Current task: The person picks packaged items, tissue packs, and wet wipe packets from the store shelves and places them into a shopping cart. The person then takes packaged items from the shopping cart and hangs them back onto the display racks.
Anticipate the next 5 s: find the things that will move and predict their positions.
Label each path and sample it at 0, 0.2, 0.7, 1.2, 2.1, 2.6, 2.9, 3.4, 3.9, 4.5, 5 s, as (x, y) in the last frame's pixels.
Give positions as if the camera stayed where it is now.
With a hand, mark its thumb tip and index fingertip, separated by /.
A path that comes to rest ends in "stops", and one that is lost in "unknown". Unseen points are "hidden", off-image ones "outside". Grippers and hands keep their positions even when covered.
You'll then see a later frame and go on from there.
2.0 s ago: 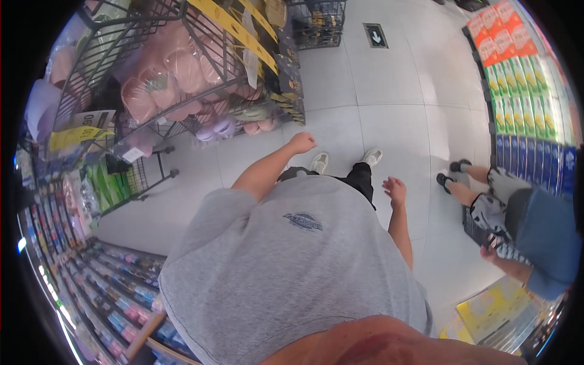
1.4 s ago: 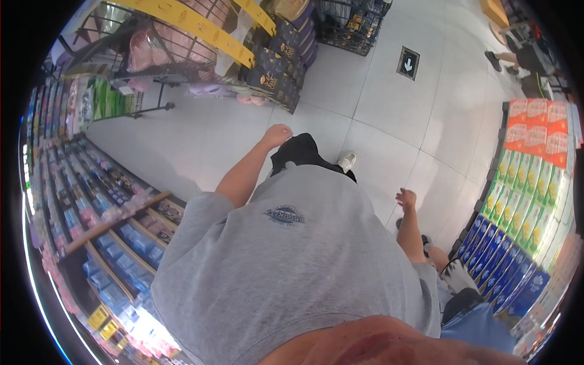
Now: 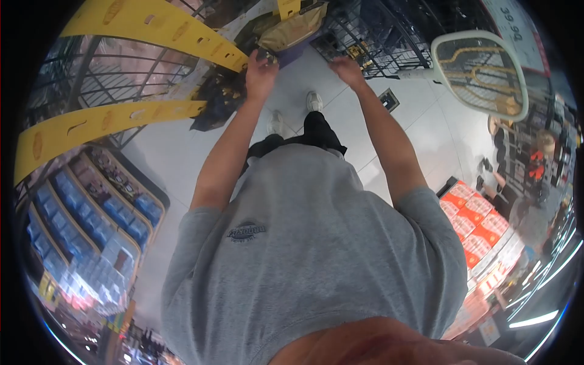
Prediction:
gold and purple pouch: (292, 30) (290, 33) (297, 35) (301, 46) (301, 46) (311, 48) (309, 45) (308, 42) (289, 76) (178, 216) (134, 216)
left hand: (277, 64)/(256, 51) (278, 55)/(253, 47) (277, 49)/(267, 47) (288, 58)/(284, 58) (281, 49)/(282, 48) (282, 20)/(279, 17) (284, 20)/(286, 20) (280, 19)/(278, 18) (286, 104)/(274, 88) (183, 240)/(179, 231) (136, 235)/(137, 228)
right hand: (330, 66)/(335, 62) (315, 36)/(327, 20) (317, 31)/(318, 19) (329, 41)/(326, 33) (330, 40)/(325, 34) (337, 39)/(330, 32) (334, 38)/(326, 30) (330, 32)/(325, 29) (311, 65)/(306, 60) (184, 231)/(176, 217) (137, 226)/(134, 216)

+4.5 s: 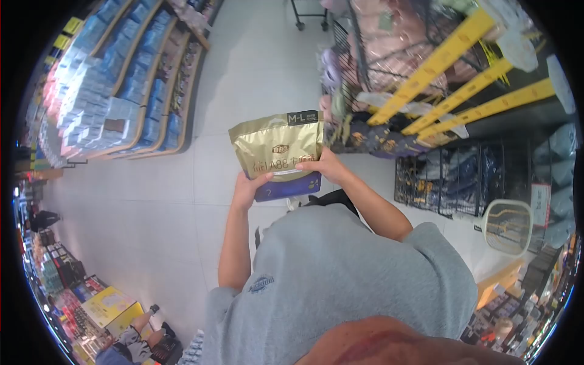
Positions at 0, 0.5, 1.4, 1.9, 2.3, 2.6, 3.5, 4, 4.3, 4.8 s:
gold and purple pouch: (280, 155) (212, 101) (220, 3) outside outside outside outside stops
left hand: (272, 174)/(271, 165) (209, 118)/(212, 116) (213, 14)/(216, 14) outside outside outside outside outside outside outside
right hand: (300, 167)/(297, 152) (233, 112)/(233, 106) (230, 10)/(235, 9) outside outside outside outside outside outside outside

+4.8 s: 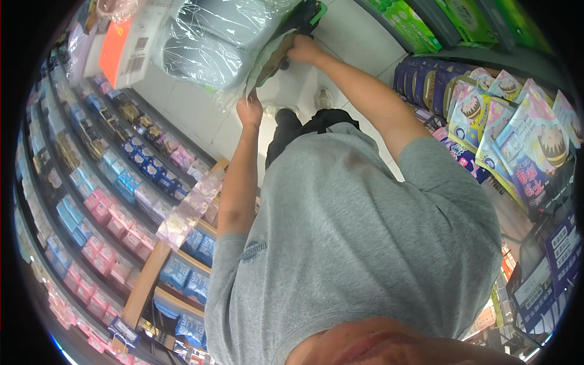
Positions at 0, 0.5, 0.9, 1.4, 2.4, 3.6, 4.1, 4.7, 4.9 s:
left hand: (254, 90)/(252, 84) (251, 88)/(250, 84) (260, 111)/(258, 109) (248, 149)/(248, 148) (241, 217)/(245, 219) (148, 151)/(150, 152) (98, 115)/(101, 114) (107, 120)/(109, 119) (92, 101)/(93, 102)
right hand: (286, 50)/(285, 44) (288, 49)/(288, 40) (302, 65)/(305, 61) (360, 119)/(366, 126) (289, 158)/(295, 156) (181, 91)/(186, 92) (113, 91)/(118, 88) (132, 70)/(136, 70) (111, 55)/(115, 55)

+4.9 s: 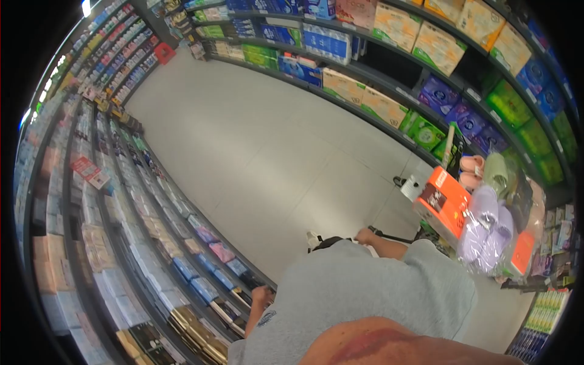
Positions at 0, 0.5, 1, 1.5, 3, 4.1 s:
shopping cart with green trim: (470, 210) (470, 210) (470, 210) (480, 222) hidden hidden
left hand: (270, 288)/(270, 290) (236, 211)/(238, 213) (214, 170)/(215, 173) (257, 138)/(257, 142) (224, 143)/(225, 147) (194, 113)/(195, 116)
right hand: (353, 239)/(357, 242) (300, 180)/(304, 182) (361, 155)/(366, 158) (435, 129)/(449, 138) unknown

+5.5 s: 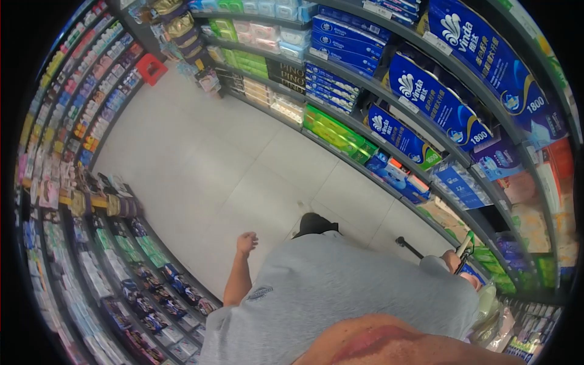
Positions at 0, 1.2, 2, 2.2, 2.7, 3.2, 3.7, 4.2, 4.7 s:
shopping cart with green trim: hidden (424, 286) (391, 267) (390, 264) (387, 258) (390, 255) (396, 250) (388, 246) (388, 246)
left hand: (254, 233)/(255, 234) (248, 131)/(249, 134) (264, 106)/(264, 109) (265, 110)/(265, 113) (270, 106)/(269, 109) (275, 104)/(274, 107) (264, 108)/(263, 111) (286, 96)/(286, 98) (331, 14)/(327, 12)

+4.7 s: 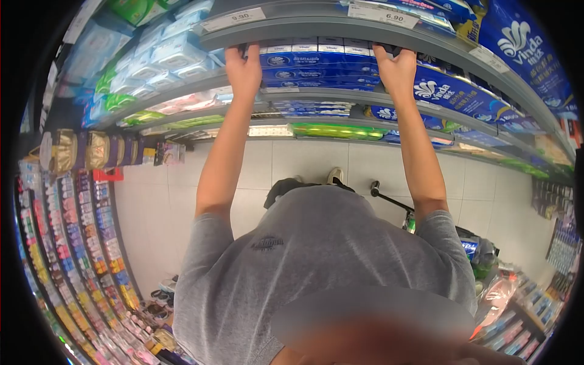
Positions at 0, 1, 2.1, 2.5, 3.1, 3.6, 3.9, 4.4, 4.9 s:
long blue tissue pack: (318, 52) (317, 77) (346, 216) (402, 229) (418, 228) (421, 236) (421, 242) (415, 244) (415, 244)
left hand: (255, 41)/(244, 34) (230, 87)/(224, 82) (314, 171)/(335, 156) (362, 221)/(381, 208) (407, 236)/(411, 222) (405, 248)/(417, 229) (399, 250)/(414, 233) (401, 189)/(404, 182) (300, 111)/(291, 96)
right hand: (374, 41)/(392, 32) (380, 106)/(396, 96) (349, 273)/(377, 271) (433, 261)/(453, 254) (448, 229)/(447, 230) (447, 230)/(449, 232) (439, 228)/(445, 228) (423, 219)/(431, 209) (373, 148)/(388, 125)

